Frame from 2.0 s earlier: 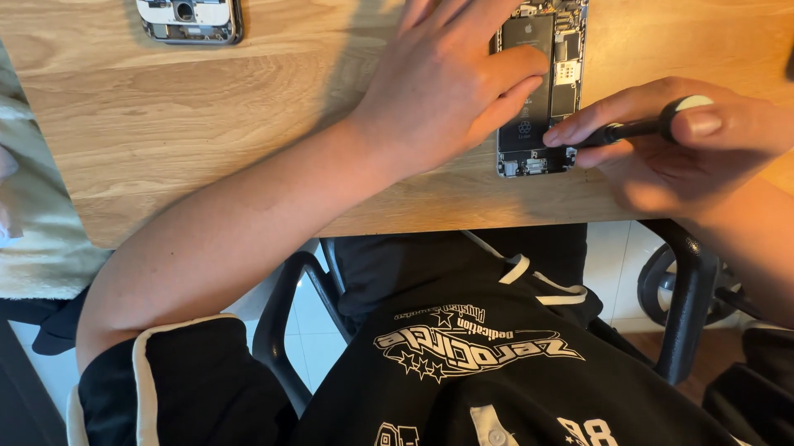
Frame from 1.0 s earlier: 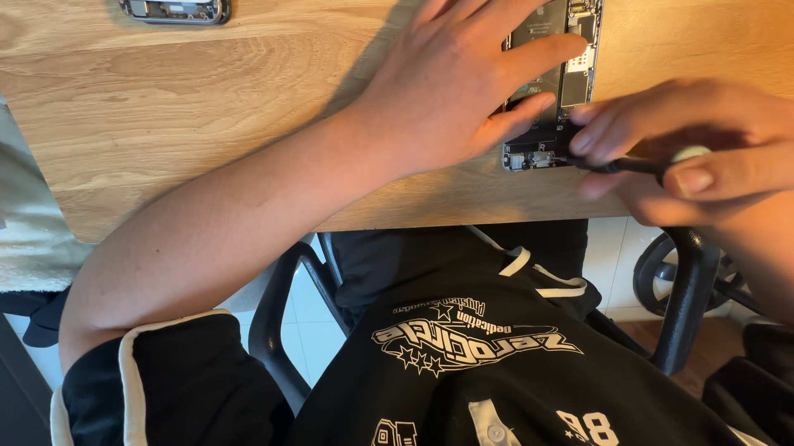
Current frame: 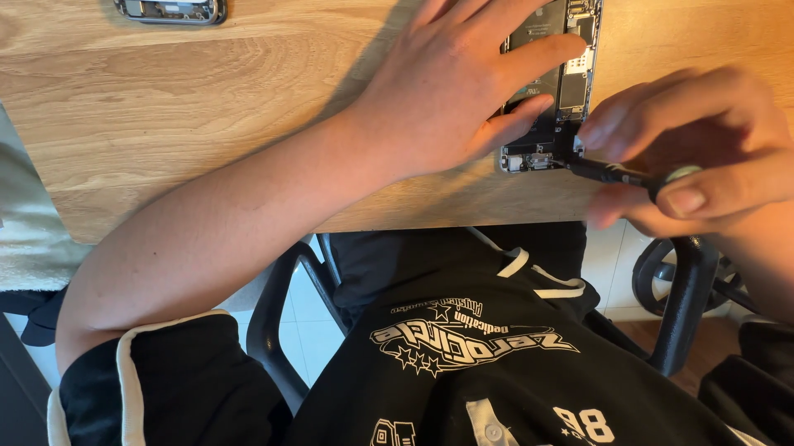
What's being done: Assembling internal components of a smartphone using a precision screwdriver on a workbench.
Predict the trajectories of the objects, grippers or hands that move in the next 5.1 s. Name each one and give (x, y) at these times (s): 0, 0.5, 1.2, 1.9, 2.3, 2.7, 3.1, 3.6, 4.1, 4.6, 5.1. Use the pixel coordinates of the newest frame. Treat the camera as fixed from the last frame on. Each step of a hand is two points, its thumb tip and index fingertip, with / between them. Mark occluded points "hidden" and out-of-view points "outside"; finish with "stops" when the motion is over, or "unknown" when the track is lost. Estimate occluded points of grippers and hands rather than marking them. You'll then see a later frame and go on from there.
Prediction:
black precision screwdriver: (624, 176) (629, 181) (710, 77) (677, 72) (715, 70) (724, 60) (742, 46) (728, 20) (594, 38) (542, 111) (535, 121)
left hand: (545, 95)/(574, 45) (543, 96)/(574, 47) (573, 113)/(558, 104) (535, 91)/(549, 79) (565, 123)/(558, 99) (574, 106)/(562, 98) (536, 69)/(523, 65) (519, 179)/(577, 2) (505, 171)/outside (502, 190)/outside (498, 187)/outside
right hand: (612, 197)/(669, 196) (643, 212)/(662, 205) (645, 81)/(632, 97) (627, 82)/(759, 10) (640, 70)/(643, 84) (649, 63)/(650, 75) (681, 66)/(674, 56) (661, 43)/outside (551, 76)/outside (548, 137)/(546, 107) (530, 155)/(559, 112)

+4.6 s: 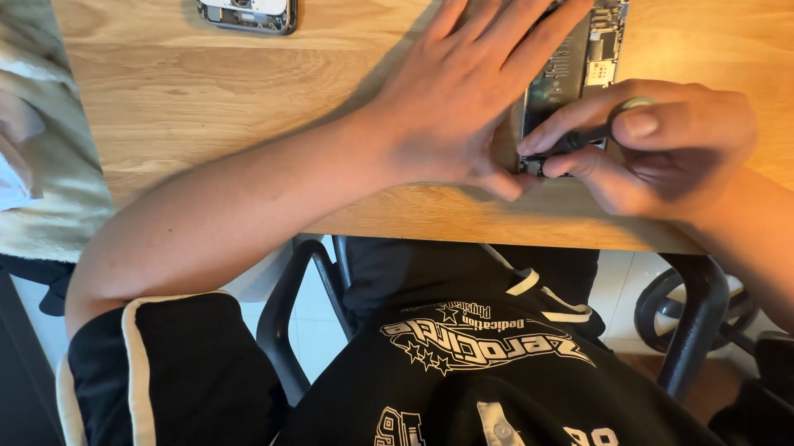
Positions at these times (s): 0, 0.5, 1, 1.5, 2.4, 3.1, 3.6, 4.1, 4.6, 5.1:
black precision screwdriver: (583, 138) (578, 146) (581, 149) (589, 157) (595, 157) (576, 155) (672, 31) (695, 19) (610, 144) (576, 160)
left hand: (529, 206)/outside (525, 203)/(575, 11) (524, 200)/(579, 10) (534, 201)/(580, 6) (538, 211)/outside (546, 224)/(581, 7) (560, 170)/(590, 46) (573, 85)/(559, 75) (577, 131)/(605, 20) (523, 131)/(596, 21)
right hand: (584, 161)/(589, 135) (567, 177)/(606, 142) (571, 176)/(596, 148) (600, 197)/(602, 173) (589, 195)/(603, 178) (539, 200)/(605, 159) (655, 50)/(631, 38) (683, 31)/(656, 27) (616, 168)/(605, 129) (591, 177)/(552, 163)

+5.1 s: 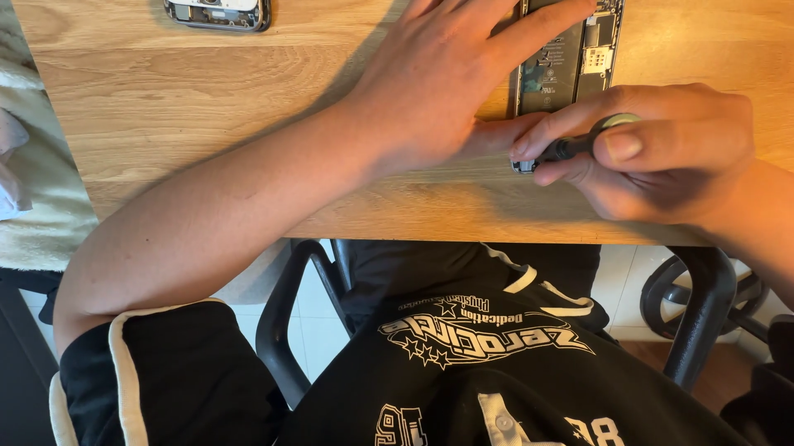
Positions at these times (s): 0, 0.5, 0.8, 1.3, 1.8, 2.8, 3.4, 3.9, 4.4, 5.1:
black precision screwdriver: (573, 146) (572, 173) (578, 169) (587, 168) (586, 171) outside (622, 139) (588, 155) (582, 169) (585, 186)
left hand: (517, 117)/outside (558, 118)/outside (559, 114)/outside (555, 126)/outside (560, 130)/outside (554, 129)/(584, 27) (565, 87)/(554, 59) (552, 95)/(567, 53) (543, 98)/(567, 53) (542, 91)/(565, 50)
right hand: (589, 164)/(548, 150) (569, 201)/(557, 170) (581, 206)/(604, 193) (587, 208)/(598, 194) (597, 206)/(598, 194) outside (660, 145)/(578, 143) (589, 185)/(601, 158) (589, 192)/(601, 183) (610, 220)/(562, 174)

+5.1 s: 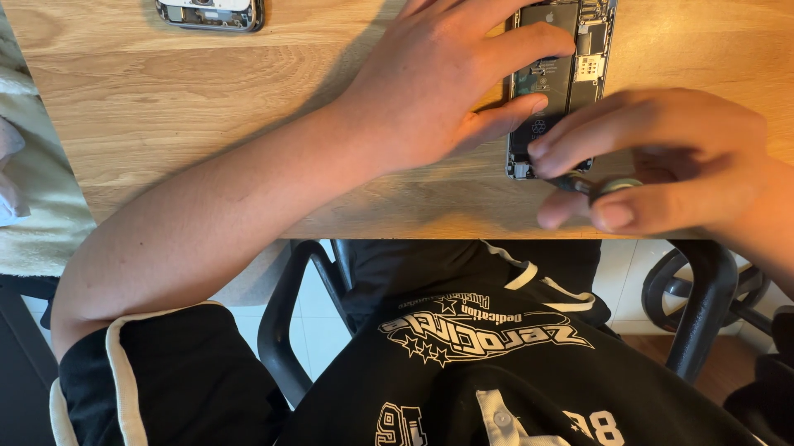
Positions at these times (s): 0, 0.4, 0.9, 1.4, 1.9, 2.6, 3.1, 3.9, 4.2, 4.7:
black precision screwdriver: (579, 183) (586, 181) (577, 177) (584, 178) (587, 184) (680, 32) (687, 15) (593, 159) (597, 192) (603, 187)
left hand: (536, 88)/(558, 48) (550, 87)/(561, 47) (547, 86)/(562, 46) (545, 88)/(560, 47) (545, 85)/(564, 48) (541, 112)/(558, 77) (551, 88)/(540, 75) (535, 107)/(565, 37) stops
right hand: (605, 217)/(556, 171) (571, 228)/(613, 200) (585, 211)/(598, 203) (588, 210)/(598, 209) (587, 208)/(597, 208) (641, 61)/(623, 48) (655, 43)/(651, 38) (585, 198)/(613, 169) (640, 232)/(598, 177) (609, 225)/(604, 218)

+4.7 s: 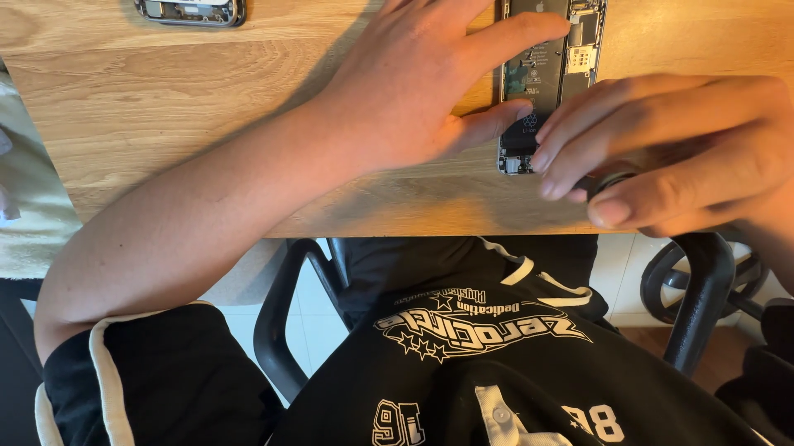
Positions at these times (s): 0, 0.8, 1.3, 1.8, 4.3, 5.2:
black precision screwdriver: (593, 183) (590, 178) (564, 175) (644, 46) outside (633, 164)
left hand: (527, 97)/(554, 26) (527, 95)/(559, 25) (530, 99)/(556, 25) (533, 124)/(551, 72) (531, 58)/(545, 50) (534, 133)/(587, 28)
right hand: (599, 221)/(594, 215) (593, 216)/(601, 205) (563, 210)/(580, 198) (606, 95)/(583, 72) outside/(622, 31) (620, 189)/(648, 159)

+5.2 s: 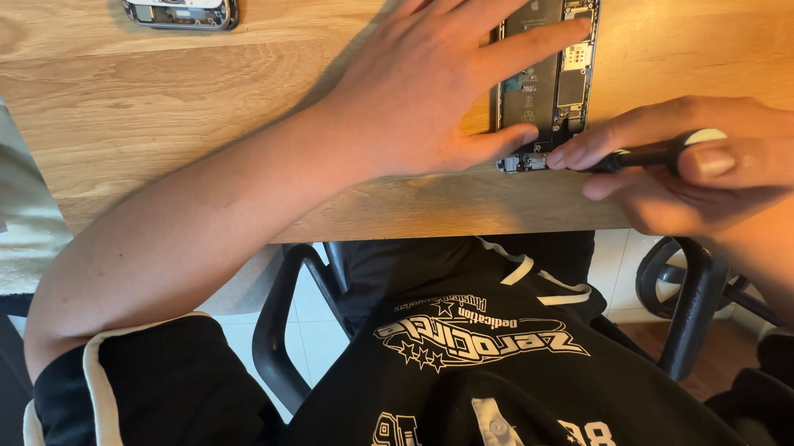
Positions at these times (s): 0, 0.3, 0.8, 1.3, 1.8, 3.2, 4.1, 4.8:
black precision screwdriver: (635, 157) (641, 154) (625, 183) (630, 202) (617, 183) (651, 136) (610, 150) (607, 183)
left hand: (532, 131)/(583, 23) (531, 136)/(580, 26) (537, 136)/(582, 29) (534, 136)/(581, 25) (532, 137)/(582, 25) (534, 136)/(583, 32) (525, 57)/(526, 60) (535, 72)/(542, 60)
right hand: (622, 184)/(651, 150) (647, 182)/(591, 157) (666, 215)/(603, 192) (656, 251)/(590, 198) (646, 231)/(621, 193) (638, 181)/(587, 138) (636, 182)/(566, 150) (635, 209)/(568, 171)

